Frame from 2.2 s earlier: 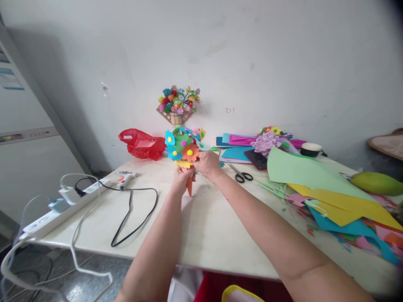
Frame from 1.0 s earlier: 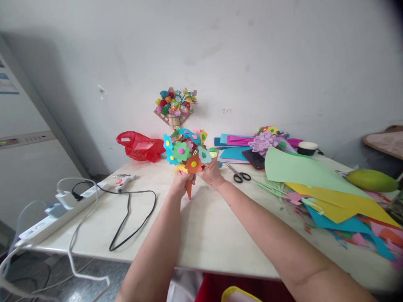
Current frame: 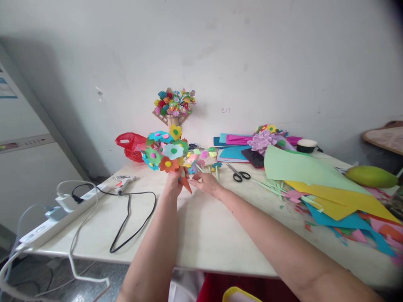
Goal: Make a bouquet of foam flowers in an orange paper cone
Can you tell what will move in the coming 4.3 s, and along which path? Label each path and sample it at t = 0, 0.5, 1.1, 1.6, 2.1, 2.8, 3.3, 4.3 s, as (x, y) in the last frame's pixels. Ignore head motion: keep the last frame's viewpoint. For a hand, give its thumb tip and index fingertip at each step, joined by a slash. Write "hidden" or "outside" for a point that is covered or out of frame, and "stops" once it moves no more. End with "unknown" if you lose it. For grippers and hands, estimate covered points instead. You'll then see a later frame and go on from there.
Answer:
foam flower bouquet in orange paper cone: (169, 156) (176, 154) (176, 153) (174, 153) (175, 153) (176, 154) stops
blue foam flower with pink center: (216, 166) (216, 166) (216, 166) (216, 166) (216, 167) (210, 149) (214, 137) (189, 140)
left hand: (182, 168)/(184, 168) (188, 171)/(190, 169) stops
right hand: (190, 182)/(192, 181) (186, 190)/(188, 189) (190, 192)/(185, 190) (215, 168)/(221, 166) (217, 174)/(219, 176) (208, 162)/(210, 163) (201, 151)/(205, 153) (186, 150)/(188, 152)

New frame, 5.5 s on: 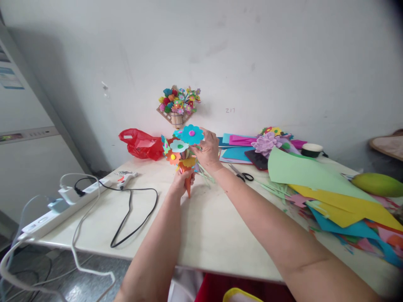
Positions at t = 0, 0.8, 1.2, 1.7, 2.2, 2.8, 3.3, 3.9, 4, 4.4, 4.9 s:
blue foam flower with pink center: (192, 134) (192, 134) (192, 137) (193, 139) (191, 142) (194, 143) (195, 142) (194, 143) (194, 143) (195, 146) (190, 152)
right hand: (192, 143)/(192, 145) (190, 146)/(190, 147) (188, 149)/(186, 139) (189, 148)/(187, 132) (190, 149)/(188, 130) (192, 150)/(191, 129) (189, 148)/(191, 129) (190, 148)/(192, 127) (189, 148)/(192, 127) (193, 151)/(194, 129) (194, 157)/(194, 161)

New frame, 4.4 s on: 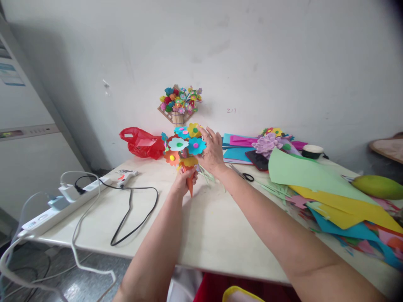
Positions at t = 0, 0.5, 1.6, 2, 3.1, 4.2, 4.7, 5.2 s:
foam flower bouquet in orange paper cone: (184, 151) (184, 151) (184, 151) (184, 151) (186, 152) (186, 152) (176, 151) (173, 154)
blue foam flower with pink center: (196, 146) (191, 151) (190, 145) (191, 143) (195, 148) (196, 154) (192, 152) (187, 156)
left hand: (195, 169)/(194, 170) (194, 169)/(193, 170) (194, 171)/(193, 171) (195, 171)/(193, 171) (196, 170)/(194, 171) (196, 171)/(194, 173) (190, 167)/(187, 165) (191, 168)/(186, 168)
right hand: (194, 150)/(195, 128) (195, 157)/(195, 161) (190, 154)/(189, 154) (190, 155)/(190, 157) (194, 157)/(195, 161) (195, 161)/(194, 163) (194, 168)/(191, 167) (196, 174)/(196, 180)

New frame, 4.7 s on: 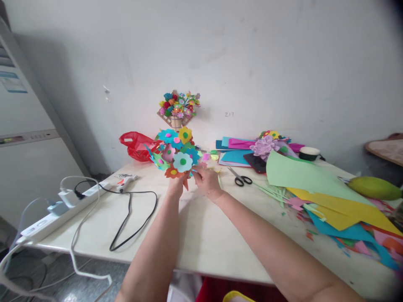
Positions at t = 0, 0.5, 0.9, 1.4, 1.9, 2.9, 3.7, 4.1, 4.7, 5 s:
blue foam flower with pink center: (191, 156) (186, 160) (185, 156) (188, 155) (190, 158) (186, 166) (186, 166) (183, 168) (186, 159) (186, 158)
left hand: (189, 171)/(186, 169) (190, 172)/(185, 172) (192, 174)/(190, 174) (194, 177)/(193, 177) (194, 179)/(193, 177) (190, 173)/(190, 172) (192, 174)/(189, 169) (190, 172)/(186, 172) (188, 171)/(185, 173) (187, 169)/(182, 168)
right hand: (193, 172)/(190, 171) (195, 178)/(195, 183) (201, 169)/(202, 166) (194, 166)/(189, 155) (196, 163)/(189, 152) (189, 180)/(181, 174) (189, 162)/(192, 167) (184, 166)/(191, 177) (186, 170)/(188, 178) (188, 173)/(189, 178)

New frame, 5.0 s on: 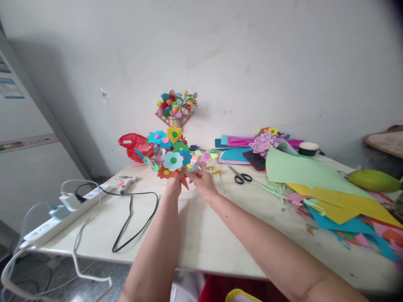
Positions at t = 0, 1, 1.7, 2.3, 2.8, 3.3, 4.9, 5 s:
foam flower bouquet in orange paper cone: (169, 155) (180, 151) (182, 150) (180, 150) (164, 151) (176, 152) (178, 154) (179, 154)
left hand: (186, 168)/(182, 168) (194, 169)/(194, 168) (196, 169)/(191, 169) (197, 169)/(193, 171) (185, 165)/(181, 169) (190, 169)/(183, 171) (194, 170)/(190, 169) (194, 170)/(190, 169)
right hand: (187, 173)/(188, 177) (188, 184)/(188, 184) (185, 184)/(187, 186) (187, 181)/(189, 185) (201, 176)/(200, 181) (205, 170)/(203, 169) (199, 162)/(199, 165) (199, 161)/(200, 164)

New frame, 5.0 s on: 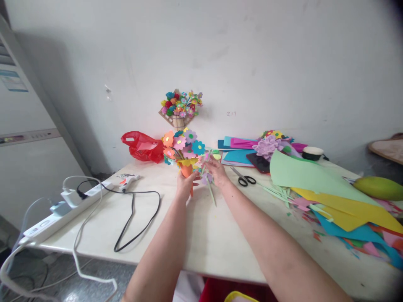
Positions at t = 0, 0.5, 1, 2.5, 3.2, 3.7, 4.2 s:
light blue foam flower with yellow center: (209, 155) (219, 143) (213, 139) (207, 142) (226, 132) (213, 138) (207, 142)
left hand: (199, 170)/(194, 169) (193, 169)/(185, 171) (194, 171)/(187, 170) (199, 171)/(191, 172) stops
right hand: (204, 162)/(204, 165) (209, 150)/(212, 152) (197, 149)/(199, 153) (195, 151)/(197, 157) (207, 140)/(209, 145) (197, 147)/(198, 150) (197, 150)/(199, 157)

